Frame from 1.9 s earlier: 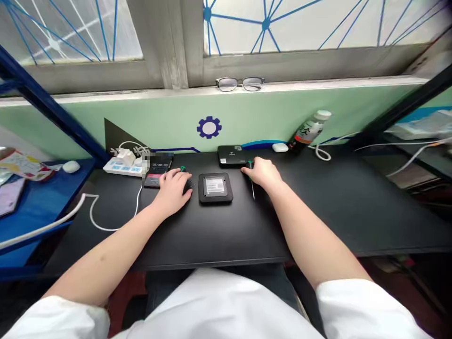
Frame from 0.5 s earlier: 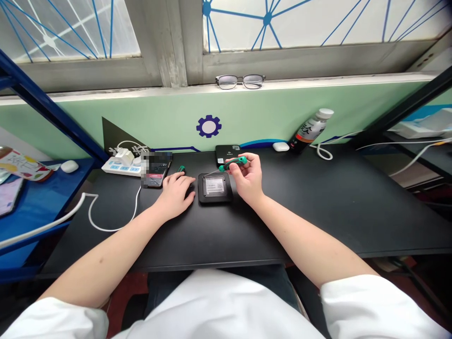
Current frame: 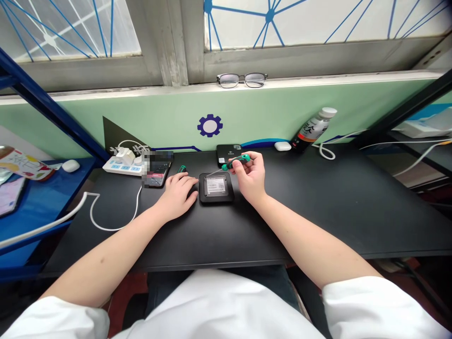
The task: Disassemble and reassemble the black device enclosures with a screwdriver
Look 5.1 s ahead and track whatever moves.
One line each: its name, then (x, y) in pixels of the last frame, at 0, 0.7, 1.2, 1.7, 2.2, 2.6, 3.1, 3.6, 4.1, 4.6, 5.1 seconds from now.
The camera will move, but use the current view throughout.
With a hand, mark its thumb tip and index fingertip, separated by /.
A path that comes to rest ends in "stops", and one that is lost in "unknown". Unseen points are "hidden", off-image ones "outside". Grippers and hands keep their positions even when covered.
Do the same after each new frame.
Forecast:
green and black screwdriver: (227, 166) (229, 165) (227, 165) (228, 164) (231, 163) (217, 172) (214, 174) (229, 171) (227, 173) (226, 175) (228, 166)
left hand: (194, 192)/(199, 184) (200, 198)/(205, 185) (202, 204)/(209, 186) (202, 204)/(211, 186) (202, 205)/(210, 187) (191, 186)/(194, 173) (186, 188)/(195, 177) (194, 193)/(202, 190) (196, 196)/(205, 194) (197, 197)/(206, 195) (194, 195)/(201, 193)
right hand: (235, 161)/(243, 157) (237, 155)/(245, 158) (235, 155)/(243, 158) (237, 155)/(244, 157) (240, 154)/(247, 156) (224, 169)/(231, 163) (220, 171)/(226, 165) (237, 158)/(241, 158) (234, 161)/(239, 159) (232, 162)/(236, 161) (236, 157)/(241, 157)

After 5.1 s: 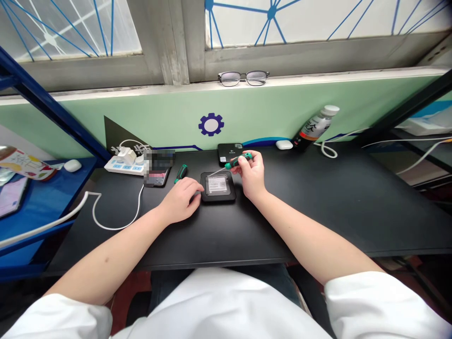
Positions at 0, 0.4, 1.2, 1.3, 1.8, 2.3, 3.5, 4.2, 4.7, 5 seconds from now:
green and black screwdriver: (230, 165) (214, 173) (225, 165) (228, 164) (238, 163) (239, 165) (234, 166) (240, 163) (237, 168) (234, 174)
black device enclosure: (218, 186) (218, 186) (218, 186) (218, 186) (218, 187) (207, 191) (207, 191) (207, 190) (215, 196) (216, 197)
left hand: (196, 194)/(203, 192) (182, 184)/(188, 178) (192, 196)/(208, 191) (192, 196)/(208, 190) (203, 204)/(207, 194) (202, 207)/(199, 199) (209, 205)/(215, 183) (205, 209)/(207, 177) (211, 217)/(212, 179) (208, 225)/(211, 180)
right hand: (238, 156)/(243, 155) (219, 175)/(221, 167) (236, 157)/(238, 157) (239, 156)/(240, 156) (250, 149)/(250, 150) (250, 149)/(250, 148) (244, 152)/(244, 152) (250, 151)/(256, 148) (241, 160)/(246, 146) (231, 170)/(236, 149)

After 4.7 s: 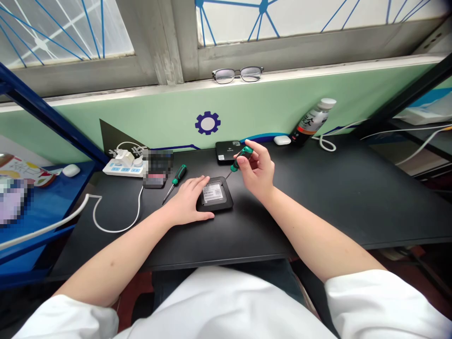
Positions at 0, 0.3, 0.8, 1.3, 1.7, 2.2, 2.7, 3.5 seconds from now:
green and black screwdriver: (235, 166) (232, 172) (231, 171) (229, 170) (228, 173) stops
left hand: (211, 216)/(211, 178) (208, 224)/(210, 179) stops
right hand: (239, 158)/(243, 143) (228, 168)/(232, 147) (228, 170)/(232, 152) (234, 169)/(229, 154) (235, 166)/(231, 155) (241, 164)/(227, 158) (233, 168)/(226, 156) (228, 172)/(234, 162)

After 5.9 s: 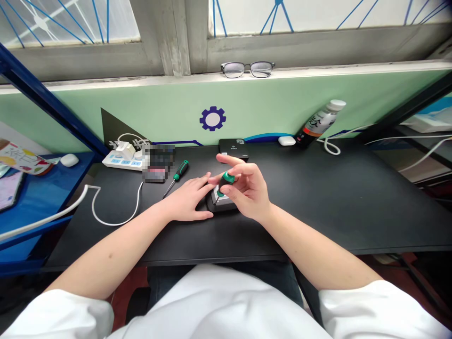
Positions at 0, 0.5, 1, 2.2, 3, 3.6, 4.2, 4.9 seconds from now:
green and black screwdriver: (222, 188) (220, 192) (220, 191) (221, 188) (222, 188) (226, 171) (220, 171) (220, 164)
right hand: (222, 190)/(228, 177) (230, 190)/(214, 182) (222, 194)/(222, 185) (220, 195)/(222, 183) (217, 192)/(218, 176) (227, 169)/(232, 153) (230, 160)/(218, 152) (220, 160)/(219, 154)

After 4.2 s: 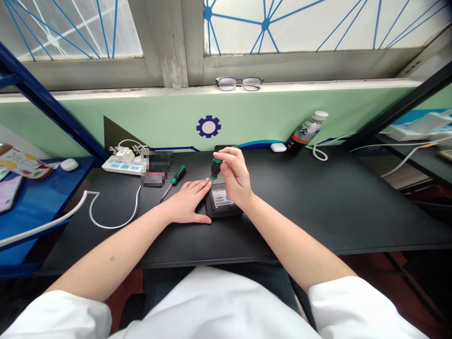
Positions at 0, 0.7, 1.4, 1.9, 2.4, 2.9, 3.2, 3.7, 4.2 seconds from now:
green and black screwdriver: (214, 175) (218, 147) (217, 141) (217, 144) (217, 147) (217, 146) (217, 145) (216, 139) (215, 137)
black device enclosure: (223, 201) (223, 198) (222, 191) stops
left hand: (212, 222)/(214, 184) (211, 220)/(212, 182) (211, 212)/(209, 177) (212, 213)/(208, 178) unknown
right hand: (223, 164)/(213, 157) (214, 165)/(213, 160) (220, 152)/(208, 149) (212, 158)/(211, 153) (209, 157)/(208, 150) (215, 156)/(208, 150) (206, 164)/(214, 153) stops

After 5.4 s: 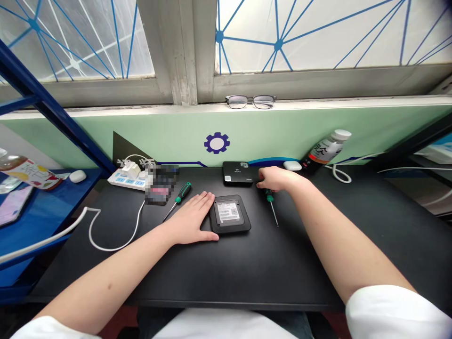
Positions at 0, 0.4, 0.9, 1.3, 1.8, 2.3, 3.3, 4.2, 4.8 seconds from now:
black device enclosure: (230, 214) (230, 214) (229, 214) (225, 208) (205, 208) (209, 203) (206, 198) (209, 174) (210, 173)
left hand: (219, 238)/(216, 196) (219, 239)/(215, 196) (217, 237)/(215, 195) (215, 233)/(210, 195) (214, 232)/(218, 200) (210, 221)/(208, 188) (200, 213)/(201, 192) (201, 209)/(205, 196) (201, 209)/(204, 196)
right hand: (259, 187)/(260, 184) (253, 179)/(260, 178) (224, 202)/(236, 203) (218, 185)/(225, 188) (203, 231)/(200, 186) (210, 222)/(203, 186) (204, 216)/(203, 199) (213, 197)/(208, 184) (212, 195)/(211, 182)

